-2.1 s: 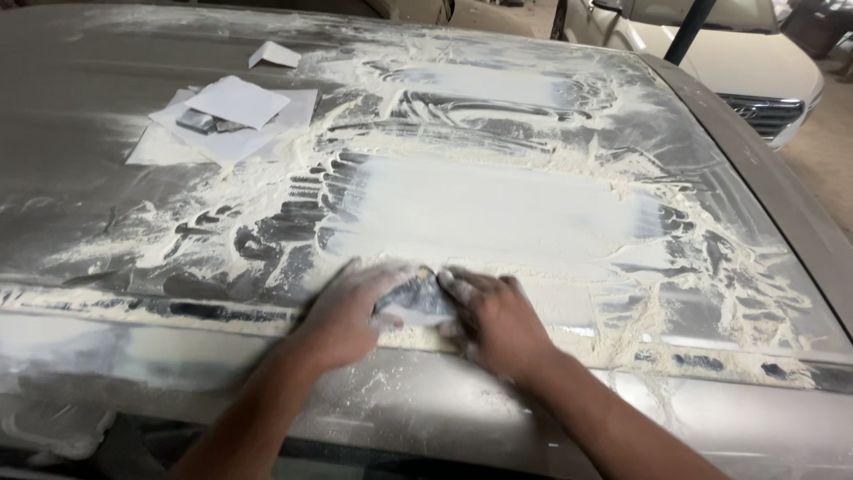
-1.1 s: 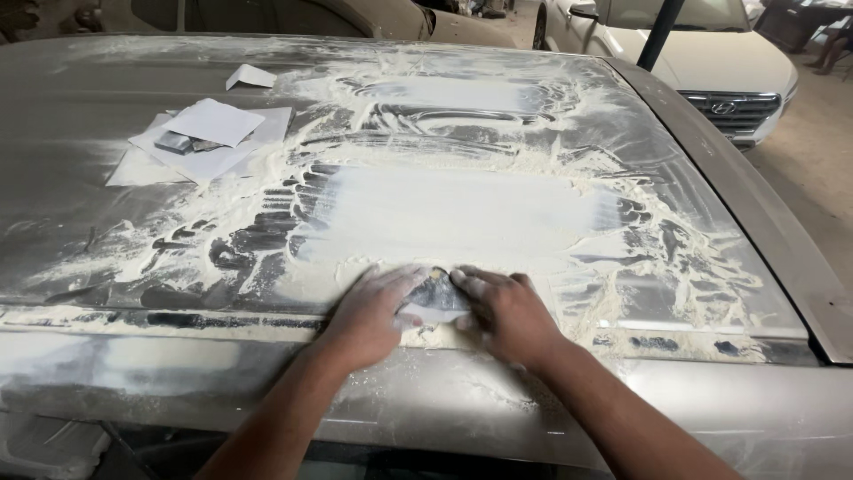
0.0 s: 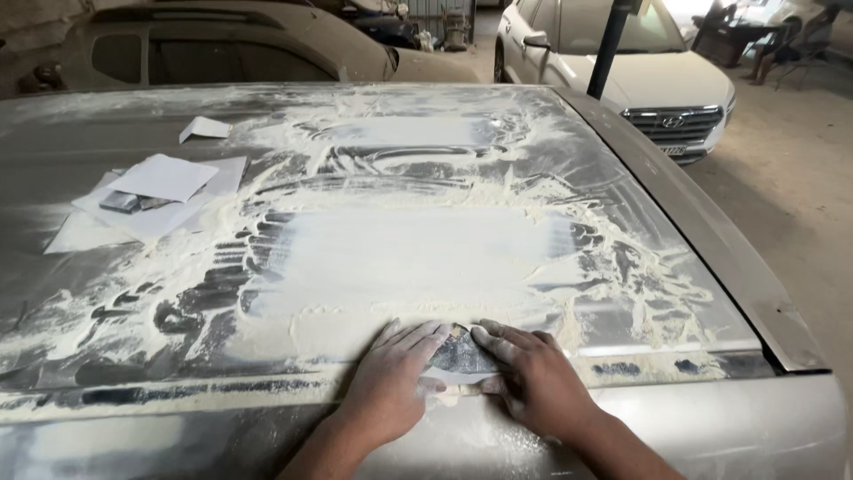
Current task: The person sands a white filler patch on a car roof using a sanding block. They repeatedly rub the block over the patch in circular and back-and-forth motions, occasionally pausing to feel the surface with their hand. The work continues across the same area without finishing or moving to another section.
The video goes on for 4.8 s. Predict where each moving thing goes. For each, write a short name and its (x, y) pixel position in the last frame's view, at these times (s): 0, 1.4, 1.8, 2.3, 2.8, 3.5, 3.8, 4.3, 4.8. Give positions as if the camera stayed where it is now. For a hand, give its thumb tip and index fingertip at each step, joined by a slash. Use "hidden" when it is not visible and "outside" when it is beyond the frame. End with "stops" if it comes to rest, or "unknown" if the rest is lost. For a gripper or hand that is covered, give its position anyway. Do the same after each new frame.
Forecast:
sanding block wrapped in sandpaper: (460, 357) (498, 356) (500, 341) (488, 329) (472, 358) (449, 359) (434, 360) (416, 335) (404, 344)
left hand: (440, 366)/(443, 308) (479, 365)/(479, 313) (482, 366)/(483, 317) (466, 363)/(466, 314) (452, 369)/(462, 312) (431, 376)/(440, 314) (417, 374)/(424, 318) (398, 367)/(404, 315) (385, 369)/(392, 313)
right hand: (484, 369)/(465, 310) (509, 371)/(502, 312) (517, 374)/(519, 307) (507, 366)/(507, 322) (499, 382)/(489, 315) (471, 379)/(466, 314) (462, 383)/(454, 315) (442, 368)/(439, 327) (424, 364)/(422, 323)

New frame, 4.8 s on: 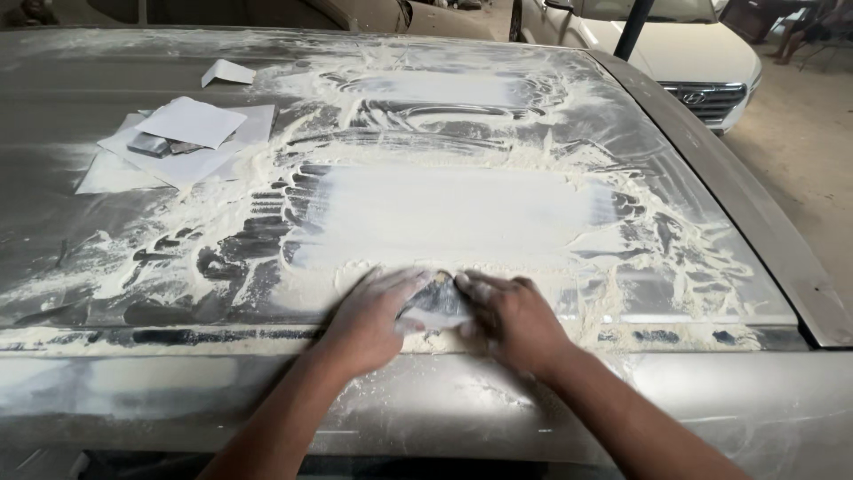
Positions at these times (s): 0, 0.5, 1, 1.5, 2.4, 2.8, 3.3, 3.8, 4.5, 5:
sanding block wrapped in sandpaper: (437, 301) (410, 309) (384, 293) (357, 320) (368, 296) (401, 316) (430, 300) (460, 300) (495, 303) (519, 317)
left hand: (419, 325)/(426, 270) (389, 326)/(411, 275) (358, 325)/(369, 277) (349, 333)/(362, 271) (355, 330)/(360, 278) (382, 334)/(398, 275) (410, 330)/(422, 287) (436, 328)/(446, 280) (479, 330)/(481, 282) (494, 329)/(512, 282)
right hand: (456, 322)/(454, 282) (429, 347)/(429, 280) (408, 328)/(410, 277) (380, 338)/(385, 278) (402, 329)/(399, 279) (425, 345)/(427, 293) (460, 327)/(454, 286) (478, 332)/(471, 280) (514, 329)/(511, 290) (541, 354)/(546, 288)

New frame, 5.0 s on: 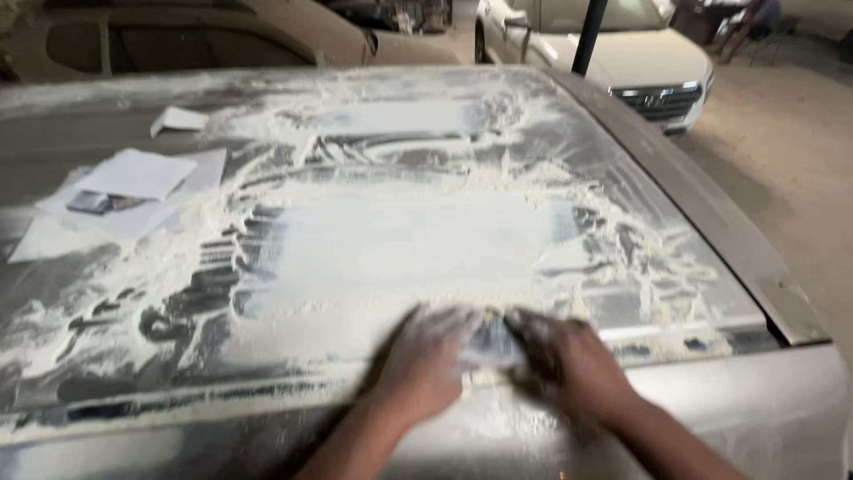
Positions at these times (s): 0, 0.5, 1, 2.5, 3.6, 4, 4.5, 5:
sanding block wrapped in sandpaper: (490, 341) (501, 314) (471, 348) (358, 331) (273, 346) (281, 371) (329, 343) (375, 347)
left hand: (465, 358)/(479, 307) (478, 348)/(479, 306) (453, 356)/(457, 303) (343, 368)/(348, 315) (259, 378)/(272, 323) (269, 389)/(277, 326) (305, 381)/(324, 323) (357, 372)/(365, 314)
right hand: (517, 377)/(516, 308) (531, 355)/(524, 309) (486, 366)/(476, 299) (395, 365)/(398, 318) (313, 374)/(314, 321) (315, 403)/(322, 338) (365, 371)/(364, 321) (399, 377)/(398, 324)

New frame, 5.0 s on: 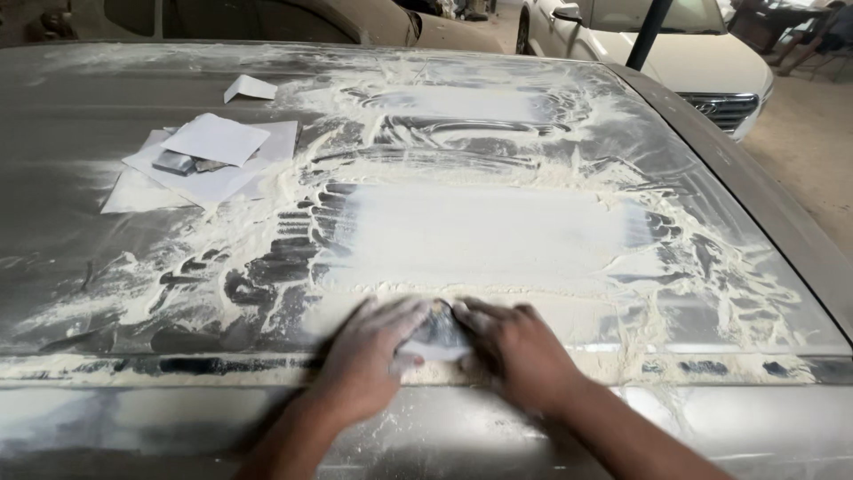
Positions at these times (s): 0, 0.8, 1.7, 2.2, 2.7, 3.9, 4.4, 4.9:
sanding block wrapped in sandpaper: (437, 332) (480, 335) (490, 312) (517, 344) (529, 309) (549, 321) (540, 338) (517, 318)
left hand: (419, 355)/(428, 299) (461, 355)/(467, 300) (469, 345)/(476, 297) (491, 348)/(505, 296) (518, 347)/(517, 297) (530, 348)/(540, 299) (529, 347)/(538, 295) (493, 349)/(505, 299)
right hand: (459, 363)/(459, 311) (505, 373)/(504, 315) (515, 341)/(510, 293) (529, 351)/(526, 304) (555, 345)/(548, 300) (573, 350)/(567, 306) (554, 368)/(552, 303) (538, 360)/(535, 311)

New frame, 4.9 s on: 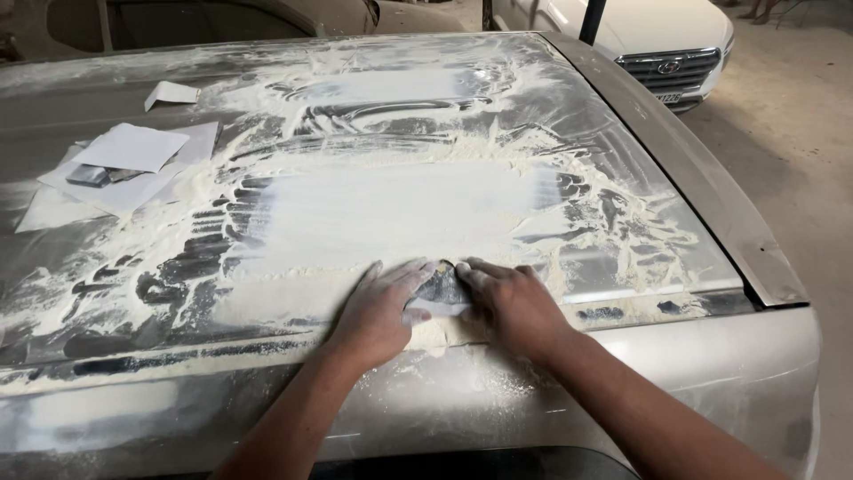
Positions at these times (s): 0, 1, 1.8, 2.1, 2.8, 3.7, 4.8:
sanding block wrapped in sandpaper: (441, 291) (376, 290) (358, 290) (331, 295) (292, 308) (347, 332) (410, 312)
left hand: (419, 322)/(428, 274) (368, 322)/(370, 273) (337, 330)/(344, 284) (324, 328)/(324, 280) (282, 340)/(286, 288) (300, 340)/(337, 284) (391, 327)/(401, 283)
right hand: (465, 328)/(461, 282) (408, 329)/(415, 295) (387, 328)/(389, 283) (366, 324)/(362, 275) (340, 330)/(334, 286) (369, 342)/(368, 298) (426, 329)/(425, 284)

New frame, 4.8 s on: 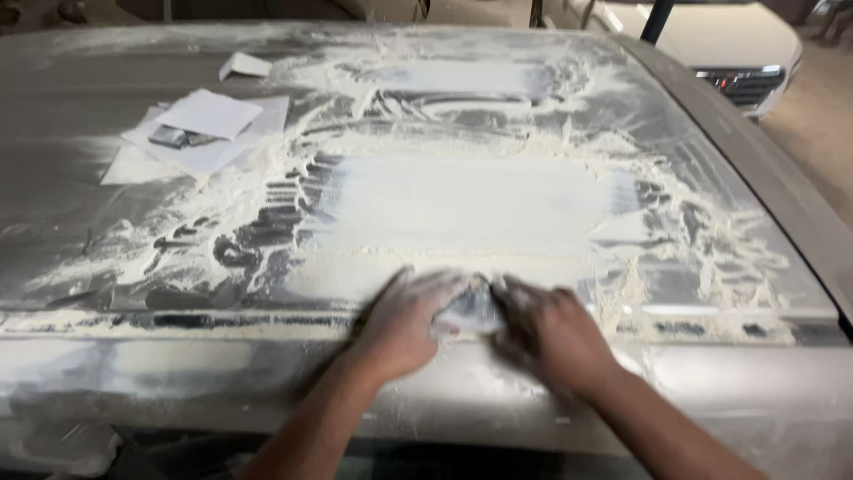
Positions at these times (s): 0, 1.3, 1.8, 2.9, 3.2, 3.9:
sanding block wrapped in sandpaper: (471, 305) (496, 271) (512, 305) (489, 302) (477, 283) (463, 278)
left hand: (450, 318)/(463, 275) (477, 301)/(484, 255) (486, 309)/(503, 263) (462, 310)/(485, 261) (448, 309)/(465, 263) (446, 307)/(448, 266)
right hand: (487, 324)/(489, 278) (519, 301)/(519, 253) (533, 307)/(528, 273) (511, 310)/(506, 266) (505, 314)/(510, 284) (488, 309)/(495, 277)

